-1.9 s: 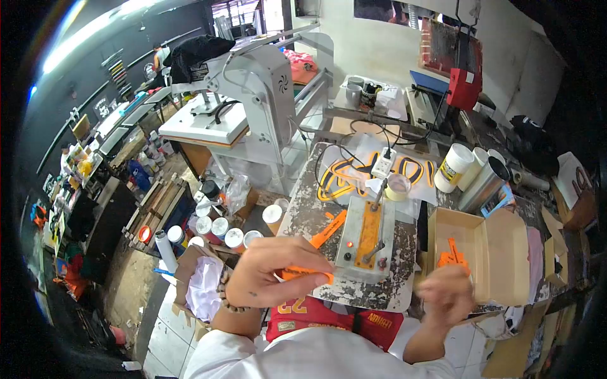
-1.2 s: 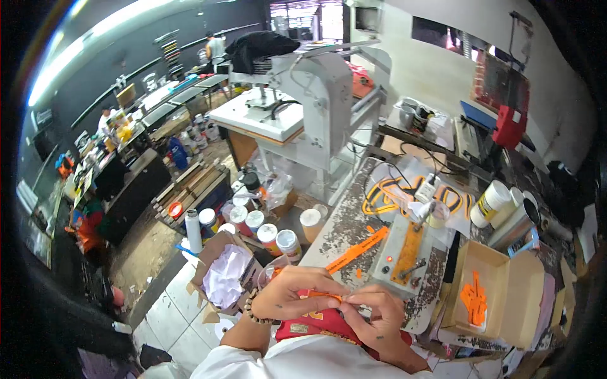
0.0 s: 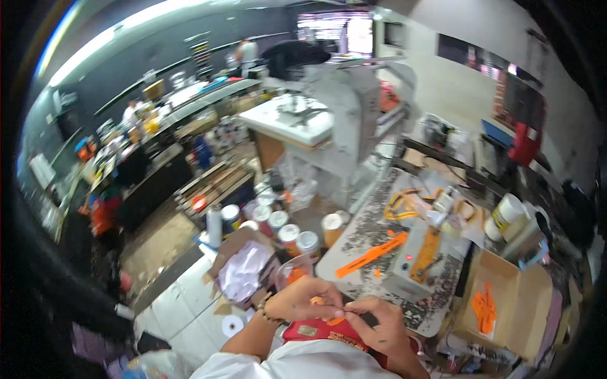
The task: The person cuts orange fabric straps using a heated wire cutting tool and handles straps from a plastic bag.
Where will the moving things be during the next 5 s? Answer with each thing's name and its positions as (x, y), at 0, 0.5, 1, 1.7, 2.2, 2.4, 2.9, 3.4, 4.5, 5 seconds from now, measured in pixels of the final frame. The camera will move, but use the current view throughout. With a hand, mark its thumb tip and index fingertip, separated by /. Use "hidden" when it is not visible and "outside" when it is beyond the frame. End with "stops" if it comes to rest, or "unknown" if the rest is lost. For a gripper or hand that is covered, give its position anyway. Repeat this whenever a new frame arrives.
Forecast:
orange printed fabric strap: (332, 318) (337, 309) (318, 314) (328, 315) (338, 320) (330, 318) (327, 318) (337, 317) (348, 313) (339, 314)
left hand: (339, 312)/(337, 308) (345, 305)/(344, 301) (322, 305)/(320, 303) (328, 316)/(323, 311) (335, 327)/(325, 320) (334, 328)/(325, 320) (332, 328)/(324, 320) (332, 322)/(324, 316) (320, 285)/(299, 272) (313, 301)/(312, 285)
right hand: (348, 313)/(352, 301) (353, 310)/(355, 300) (328, 304)/(333, 295) (337, 309)/(340, 297) (342, 313)/(345, 305) (394, 316)/(396, 295) (339, 318)/(342, 320) (337, 314)/(344, 316) (374, 334)/(380, 337) (362, 332)/(366, 331)

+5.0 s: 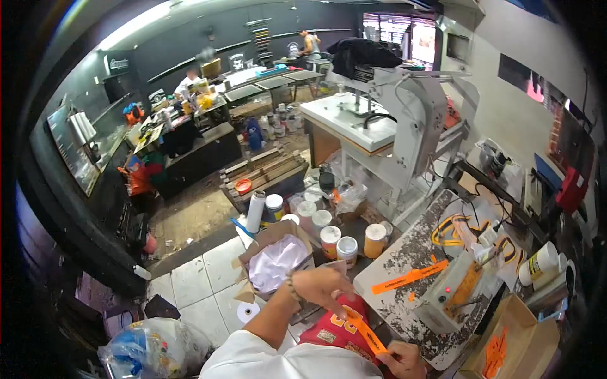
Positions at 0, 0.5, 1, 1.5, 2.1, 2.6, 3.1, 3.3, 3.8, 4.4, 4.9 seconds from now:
orange printed fabric strap: (366, 333) (367, 355) (388, 355) (392, 358) (407, 363) (399, 359) (397, 358) (404, 355) (404, 360) (407, 350) (421, 353)
left hand: (345, 316)/(348, 299) (374, 360)/(373, 354) (386, 361)/(382, 353) (387, 364)/(382, 355) (401, 369)/(398, 359) (399, 368)/(394, 357) (395, 370)/(394, 357) (407, 362)/(407, 352) (411, 355)/(410, 351) (414, 349)/(414, 345) (416, 351)/(419, 348)
right hand: (382, 355)/(386, 354) (379, 354)/(384, 355) (395, 350)/(399, 352) (399, 353)/(401, 354) (411, 359)/(417, 361) (406, 360)/(415, 361) (407, 360)/(410, 357) (415, 359)/(422, 351) (411, 358)/(418, 352) (415, 352)/(424, 343) (427, 353)/(436, 345)

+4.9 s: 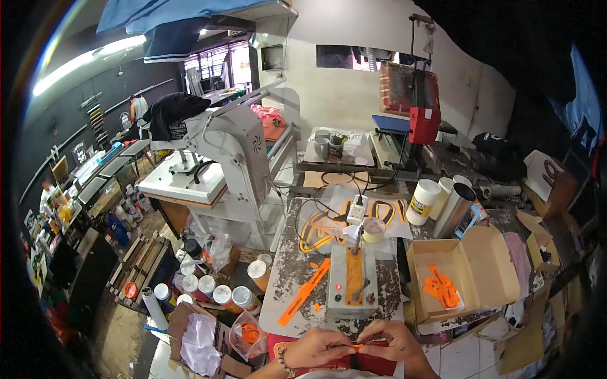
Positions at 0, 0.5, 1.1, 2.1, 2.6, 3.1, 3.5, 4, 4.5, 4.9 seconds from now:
orange printed fabric strap: (357, 348) (370, 334) (379, 310) (377, 262) (377, 257) (375, 240) (385, 263) (366, 237) (359, 240) (352, 238)
left hand: (350, 349)/(351, 345) (338, 345)/(333, 342) (338, 323)/(324, 310) (348, 255)/(349, 248) (352, 253)/(355, 243) (352, 234)/(355, 225) (390, 255)/(399, 246) (356, 230)/(358, 223) (351, 241)/(353, 229) (347, 245)/(348, 226)
right hand: (362, 345)/(362, 335) (409, 319)/(419, 311) (429, 300)/(437, 293) (427, 270)/(433, 265) (428, 259)/(432, 255) (422, 249)/(426, 242) (403, 263)/(401, 241) (383, 236)/(380, 223) (376, 236)/(373, 227) (371, 234)/(366, 226)

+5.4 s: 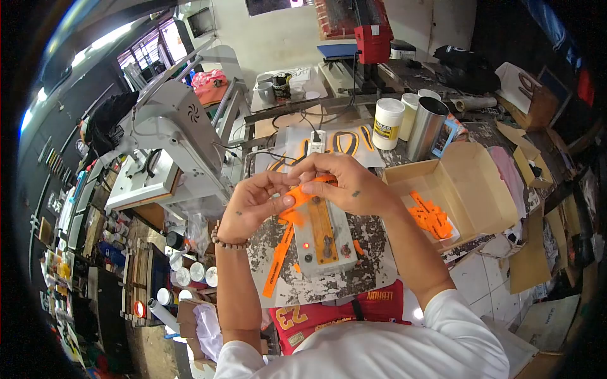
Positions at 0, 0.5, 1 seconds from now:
orange printed fabric strap: (299, 196) (309, 185) (312, 184)
left hand: (291, 199)/(294, 179) (298, 187)/(298, 175) (300, 183)/(300, 174)
right hand: (306, 186)/(295, 175) (325, 176)/(319, 166) (324, 177)/(320, 169)

